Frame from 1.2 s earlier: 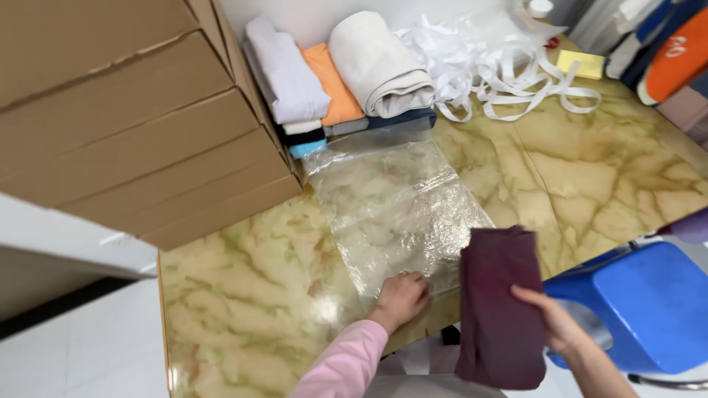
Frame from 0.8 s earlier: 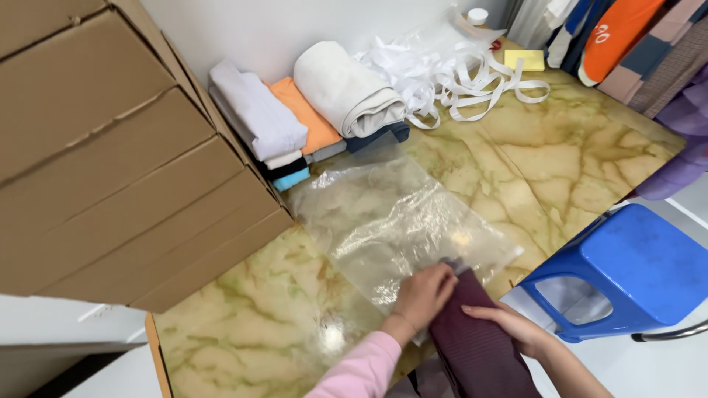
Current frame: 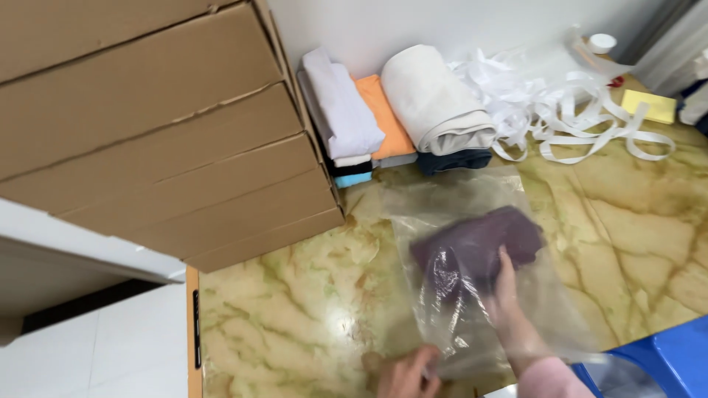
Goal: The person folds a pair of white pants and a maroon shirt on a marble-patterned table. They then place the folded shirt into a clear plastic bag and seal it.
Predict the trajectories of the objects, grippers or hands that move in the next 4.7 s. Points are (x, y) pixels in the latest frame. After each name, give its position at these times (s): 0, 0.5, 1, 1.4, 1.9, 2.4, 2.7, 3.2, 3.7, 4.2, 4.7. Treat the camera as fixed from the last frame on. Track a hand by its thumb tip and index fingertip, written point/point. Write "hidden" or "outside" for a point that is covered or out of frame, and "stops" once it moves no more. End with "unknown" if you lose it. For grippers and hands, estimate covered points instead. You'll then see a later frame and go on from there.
folded maroon shirt: (476, 249) (430, 223) (397, 209) (405, 199) (415, 219) stops
clear plastic zip bag: (481, 282) (470, 286) (457, 279) (457, 282) (436, 289) (430, 284) (432, 291) (460, 286) (468, 304) (457, 299) (447, 296)
left hand: (425, 372)/(434, 352) outside/(432, 394) outside/(440, 390) outside/(415, 392) outside (436, 388)/(426, 368) (558, 379)/(555, 354) (517, 376)/(517, 373) outside (380, 357)/(359, 323) (371, 347)/(397, 321)
right hand: (497, 245)/(483, 242) (442, 227)/(444, 231) (390, 217)/(399, 223) (389, 204)/(406, 217) (494, 340)/(492, 330) (561, 350)/(558, 357) (552, 351)/(573, 371) (572, 331)/(592, 347) (588, 353)/(611, 372) (538, 293)/(532, 266) (529, 301)/(496, 288)

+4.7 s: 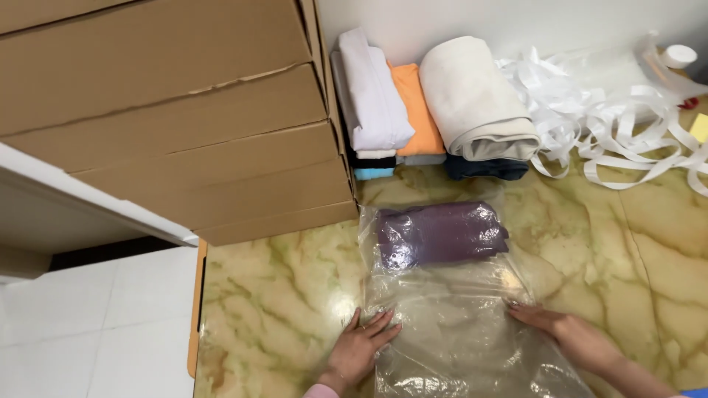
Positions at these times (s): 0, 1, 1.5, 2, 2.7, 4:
folded maroon shirt: (440, 233) (440, 233) (440, 233) (440, 233) (456, 305) (440, 277)
clear plastic zip bag: (456, 310) (451, 308) (460, 315) (457, 314) (459, 314) (445, 292)
left hand: (368, 347)/(399, 326) (378, 320)/(354, 306) (444, 291)/(427, 255) (444, 289)/(425, 256) (382, 261)/(364, 266) (443, 277)/(420, 244)
right hand: (547, 331)/(511, 310) (545, 318)/(573, 294) (468, 285)/(479, 253) (468, 283)/(478, 252) (524, 267)/(519, 272) (446, 271)/(456, 237)

